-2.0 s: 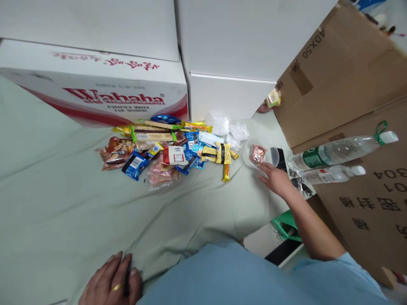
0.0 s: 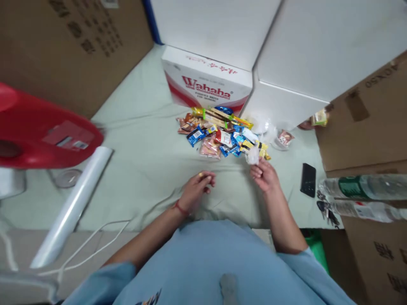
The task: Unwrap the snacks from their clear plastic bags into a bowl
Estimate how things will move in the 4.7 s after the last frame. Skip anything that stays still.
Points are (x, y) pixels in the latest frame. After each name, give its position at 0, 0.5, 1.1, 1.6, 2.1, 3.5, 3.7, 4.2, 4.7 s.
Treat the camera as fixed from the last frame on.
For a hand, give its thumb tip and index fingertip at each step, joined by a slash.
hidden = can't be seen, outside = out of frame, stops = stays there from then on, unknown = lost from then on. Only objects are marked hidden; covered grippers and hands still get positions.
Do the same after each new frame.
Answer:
clear plastic wrap sheet: (253, 156) (226, 177) (223, 175) (225, 175) (225, 176) (216, 181) (214, 180) (211, 188) (214, 186)
left hand: (213, 177)/(215, 178) (226, 181)/(221, 180) (215, 176)/(212, 177) (214, 184)/(211, 169) (215, 179)/(210, 177) (205, 172)/(204, 176) (201, 169)/(201, 177) (200, 167)/(205, 175) (204, 167)/(210, 170)
right hand: (256, 161)/(259, 158) (229, 175)/(229, 175) (232, 175)/(232, 176) (238, 177)/(239, 178) (244, 173)/(242, 173) (215, 188)/(219, 185) (218, 184)/(217, 188) (214, 182)/(216, 182) (218, 176)/(217, 176)

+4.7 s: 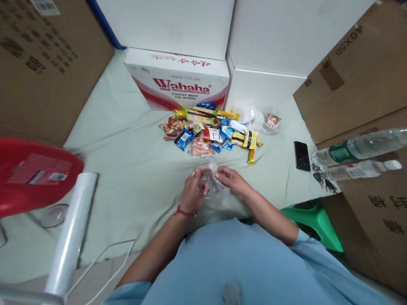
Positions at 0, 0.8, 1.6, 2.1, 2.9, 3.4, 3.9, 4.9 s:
left hand: (200, 167)/(208, 169) (196, 170)/(208, 173) (208, 176)/(210, 177) (214, 179)/(217, 179) (198, 177)/(202, 178) (201, 174)/(202, 177) (194, 168)/(194, 175) (190, 178)/(183, 159)
right hand: (217, 173)/(215, 173) (221, 171)/(221, 172) (222, 183)/(215, 183) (217, 181)/(220, 182) (247, 169)/(248, 168) (250, 166)/(246, 163) (241, 176)/(240, 177) (240, 177)/(241, 179)

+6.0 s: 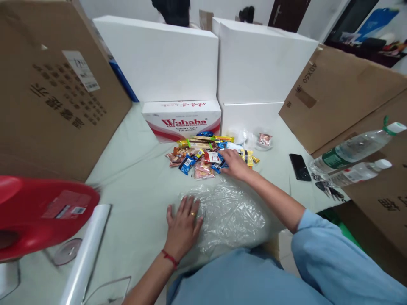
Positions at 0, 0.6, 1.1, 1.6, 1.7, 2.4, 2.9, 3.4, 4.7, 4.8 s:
clear plastic wrap sheet: (226, 213) (224, 220) (220, 220) (221, 218) (220, 219) (218, 217) (219, 212) (220, 203) (221, 200) (221, 199)
red and white snack packet: (213, 157) (218, 200) (220, 210) (232, 200) (228, 200) (221, 207) (217, 212) stops
left hand: (199, 215)/(201, 202) (205, 223)/(205, 203) (207, 226)/(205, 204) (196, 232)/(200, 212) (198, 237)/(203, 217) (205, 252)/(205, 224) (201, 248)/(210, 238) (207, 231)/(206, 214) (203, 211)/(207, 212) (204, 210)/(207, 210)
right hand: (223, 167)/(218, 154) (227, 198)/(227, 185) (226, 217)/(214, 205) (235, 203)/(229, 194) (229, 202)/(224, 199) (225, 212)/(216, 203) (235, 241)/(229, 224) (239, 207)/(239, 211) (239, 201)/(240, 204) (241, 200)/(241, 203)

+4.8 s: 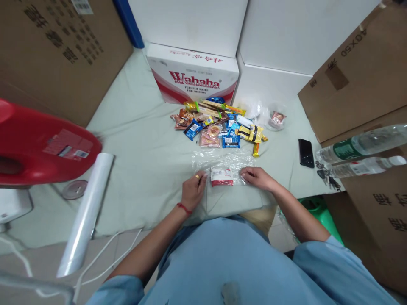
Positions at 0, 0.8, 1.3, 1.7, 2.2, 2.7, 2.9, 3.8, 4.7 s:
clear plastic wrap sheet: (223, 169) (215, 171) (216, 171) (215, 170) (227, 172) (222, 172) (223, 174) (229, 177) (233, 176)
left hand: (206, 176)/(208, 177) (203, 178)/(208, 178) (203, 174)/(203, 181) (190, 174)/(190, 167) (209, 181)/(222, 170) (211, 183)/(222, 174) (211, 183)/(222, 175) (208, 171)/(204, 169) (222, 190)/(231, 182)
right hand: (243, 173)/(242, 176) (229, 172)/(228, 174) (230, 175)/(229, 174) (229, 170)/(229, 171) (230, 164)/(232, 165) (223, 161)/(223, 160) (223, 164)/(222, 164) (221, 190)/(214, 184) (243, 175)/(242, 178)

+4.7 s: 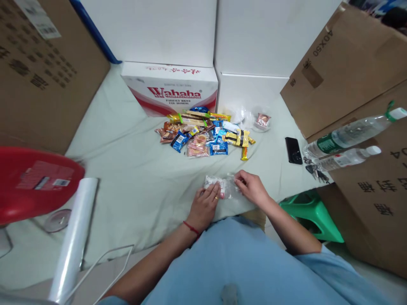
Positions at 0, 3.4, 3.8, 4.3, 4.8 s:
clear plastic wrap sheet: (221, 186) hidden (257, 119) stops
red and white snack packet: (216, 187) hidden (257, 118) stops
clear plastic wrap sheet: (239, 114) (234, 98) (221, 153) (210, 165) (211, 171)
left hand: (214, 199)/(222, 190) (170, 204)/(171, 202) (200, 157)/(205, 160) (210, 166)/(208, 174) (207, 172)/(211, 180)
right hand: (233, 182)/(233, 184) (243, 98)/(242, 100) (227, 150)/(229, 153) (221, 161)/(220, 163) (218, 163)/(217, 166)

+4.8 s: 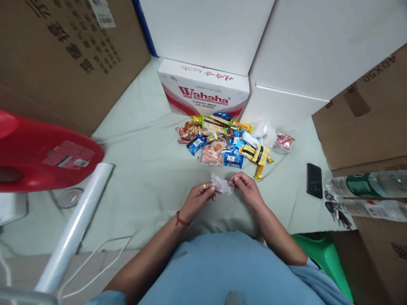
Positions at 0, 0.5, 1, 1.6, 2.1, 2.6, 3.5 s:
clear plastic wrap sheet: (221, 184) (226, 189) (225, 200) (218, 185) (219, 182) (225, 187) (216, 180)
left hand: (218, 187)/(220, 195) (211, 186)/(209, 191) (218, 186)/(217, 187) (210, 181)/(209, 184) (201, 180)/(200, 181) (214, 176)/(215, 177) (181, 169)/(180, 174)
right hand: (232, 179)/(229, 181) (238, 175)/(238, 178) (232, 181)/(230, 182) (223, 183)/(225, 186) (235, 178)/(236, 180) (237, 182)/(238, 184) (242, 174)/(243, 179)

